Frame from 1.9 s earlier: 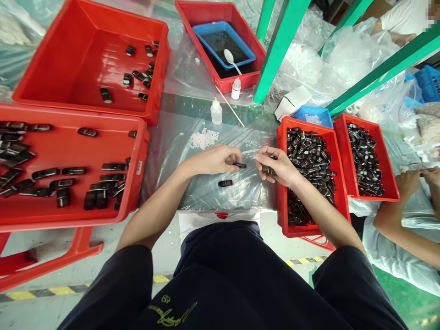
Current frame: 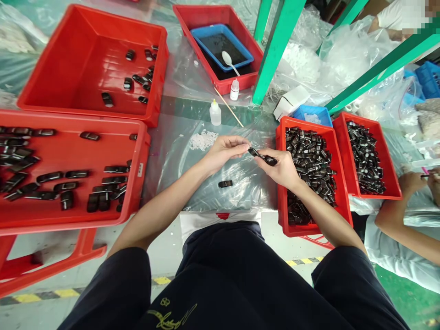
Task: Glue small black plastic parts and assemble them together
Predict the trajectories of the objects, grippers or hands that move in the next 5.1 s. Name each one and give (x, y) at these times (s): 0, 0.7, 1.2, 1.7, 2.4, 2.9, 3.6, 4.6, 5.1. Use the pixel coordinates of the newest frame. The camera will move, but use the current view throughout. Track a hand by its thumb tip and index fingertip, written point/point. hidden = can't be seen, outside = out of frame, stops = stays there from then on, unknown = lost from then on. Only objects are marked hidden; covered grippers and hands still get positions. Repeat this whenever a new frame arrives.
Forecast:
bunch of black plastic parts: (270, 160) (270, 160) (264, 172) (268, 165) (265, 162) (272, 157) (269, 161) (269, 167) (268, 173)
small black plastic part: (253, 151) (254, 151) (263, 155) hidden hidden hidden hidden hidden hidden
small black plastic part: (225, 183) (225, 183) (227, 181) (228, 179) (250, 153) (262, 142) (258, 147) (250, 162) (249, 171)
left hand: (254, 147)/(249, 149) (256, 149)/(249, 150) (262, 159)/(260, 158) (225, 184)/(225, 183) (255, 157)/(251, 150) (245, 150)/(246, 150) (241, 143)/(241, 144) (248, 163)/(241, 163) (248, 173)/(243, 169)
right hand: (255, 158)/(252, 158) (251, 157)/(253, 162) (258, 137)/(250, 163) (259, 146)/(258, 156) (250, 160)/(254, 166) (256, 151)/(259, 157) (254, 155)/(257, 160) (252, 170)/(257, 174) (252, 179)/(260, 183)

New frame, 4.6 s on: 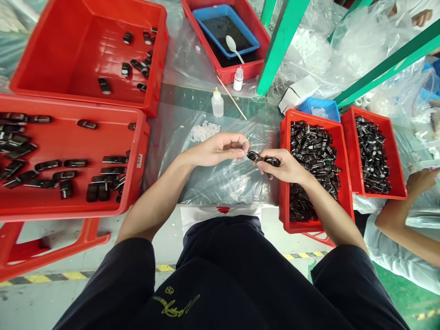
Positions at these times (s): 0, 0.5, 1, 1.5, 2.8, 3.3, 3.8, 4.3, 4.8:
bunch of black plastic parts: (272, 162) (271, 168) (271, 171) (269, 167) (201, 139) (103, 152) (95, 146) stops
small black plastic part: (253, 156) (252, 165) (255, 167) (259, 150) hidden hidden hidden hidden hidden
left hand: (251, 156)/(243, 157) (251, 168)/(245, 164) (254, 169)/(249, 164) (259, 145)/(255, 141) unknown
right hand: (254, 164)/(259, 169) (254, 174)/(262, 178) (256, 176)/(267, 181) (254, 158)/(258, 165) (156, 120)/(172, 133) (52, 141)/(73, 143) (174, 135)/(173, 130) (332, 158)/(327, 151) (303, 158)/(302, 150)

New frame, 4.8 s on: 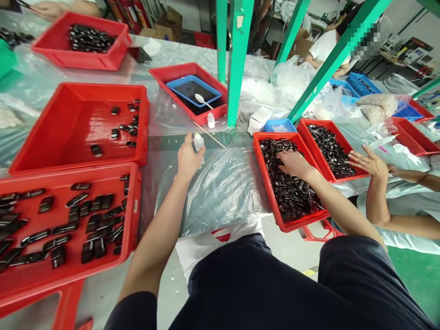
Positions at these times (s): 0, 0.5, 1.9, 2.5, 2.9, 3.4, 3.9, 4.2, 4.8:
clear glue bottle with yellow nozzle: (198, 142) (194, 138) (202, 143) (206, 145) (207, 146) (203, 144) (203, 143) stops
small black plastic part: hidden hidden hidden hidden hidden (236, 169) (233, 179) (233, 179) (238, 162)
left hand: (203, 149)/(194, 132) (201, 145)/(192, 134) (210, 149)/(202, 138) (213, 151)/(206, 141) (213, 151)/(206, 141) (212, 148)/(203, 139) (213, 147)/(203, 139) (214, 148)/(204, 139) (211, 149)/(208, 138)
right hand: (279, 165)/(277, 158) (280, 162)/(276, 158) (229, 178)/(232, 182) (232, 178)/(233, 183) (231, 181)/(237, 187) (235, 170)/(229, 172) (238, 176)/(236, 177) (237, 178)/(234, 177) (235, 163)/(240, 162)

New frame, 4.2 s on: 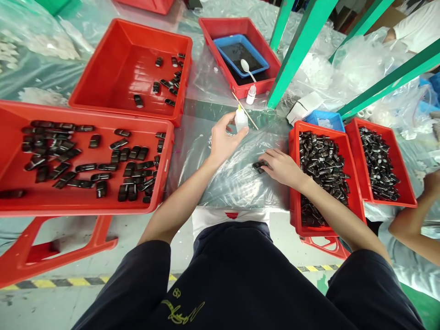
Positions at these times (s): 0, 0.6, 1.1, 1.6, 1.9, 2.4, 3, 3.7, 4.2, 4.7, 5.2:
clear glue bottle with yellow nozzle: (241, 119) (246, 118) (249, 128) (245, 126) (242, 129) (244, 132) (246, 134) (246, 134) stops
small black plastic part: (258, 165) (273, 150) (282, 142) (278, 146) (275, 149) (273, 149) (274, 152) (276, 151) stops
left hand: (250, 127)/(242, 114) (251, 128)/(249, 114) (253, 125)/(250, 128) (250, 118)/(244, 129) (248, 122)/(242, 130) (251, 128)/(244, 133) (253, 130)/(245, 136) (254, 131)/(246, 136) (254, 130)/(248, 136) (256, 132)/(249, 136) (258, 131)/(250, 135)
right hand: (262, 166)/(259, 163) (271, 151)/(273, 151) (279, 149)/(282, 145) (276, 153)/(277, 148) (274, 156)/(274, 150) (274, 155)/(272, 150) (276, 158)/(272, 151) (281, 151)/(272, 149) (276, 155)/(274, 147) stops

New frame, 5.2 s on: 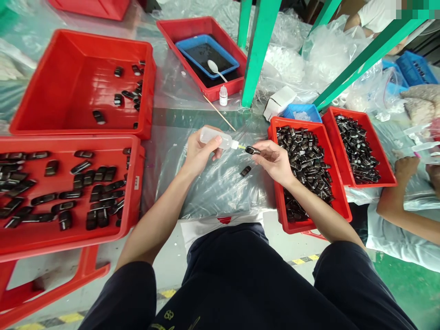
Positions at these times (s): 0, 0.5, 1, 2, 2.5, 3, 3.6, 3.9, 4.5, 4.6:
clear glue bottle with yellow nozzle: (219, 138) (203, 129) (202, 128) (208, 130) (207, 131) (207, 131) (212, 136) (214, 137) (217, 141) (217, 140)
small black plastic part: (252, 150) (232, 163) stops
small black plastic part: (245, 171) (245, 171) (246, 170) (244, 162) (252, 161) (251, 155) (245, 150) (246, 151) (245, 154) (245, 154)
left hand: (224, 136)/(221, 139) (199, 113)/(207, 130) (193, 107)/(206, 131) (205, 113)/(212, 132) (205, 115)/(210, 133) (205, 117)/(211, 132) (219, 130)/(215, 137) (219, 131)/(216, 139) (225, 137)/(220, 142) (225, 137)/(220, 142)
right hand: (250, 156)/(252, 149) (238, 165)/(232, 163) (252, 170)/(249, 169) (241, 163)/(247, 166) (249, 161)/(254, 164) (244, 160)/(251, 157) (247, 155)/(245, 155) (247, 155)/(245, 155) (246, 158)/(243, 158) (246, 158)/(244, 159)

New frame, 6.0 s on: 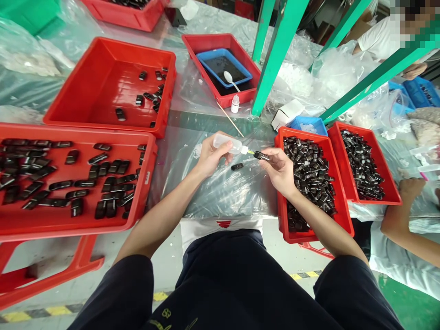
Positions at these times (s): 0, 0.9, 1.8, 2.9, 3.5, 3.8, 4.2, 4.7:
clear glue bottle with yellow nozzle: (230, 144) (228, 142) (208, 128) (210, 129) (209, 128) (214, 134) (228, 144) (229, 146)
small black plastic part: (261, 156) (264, 153) (237, 167) stops
small black plastic part: hidden hidden hidden (289, 152) (248, 175) (255, 163) stops
left hand: (236, 142)/(233, 145) (232, 139)/(230, 141) (194, 107)/(208, 125) (201, 111)/(212, 128) (200, 110)/(211, 127) (213, 120)/(216, 132) (231, 139)/(229, 145) (235, 144)/(230, 147)
right hand: (258, 159)/(260, 154) (262, 156)/(265, 150) (293, 147)/(295, 147) (284, 152)/(283, 153) (246, 174)/(252, 176) (251, 170)/(249, 169) (257, 168)/(251, 166) (256, 169)/(254, 175)

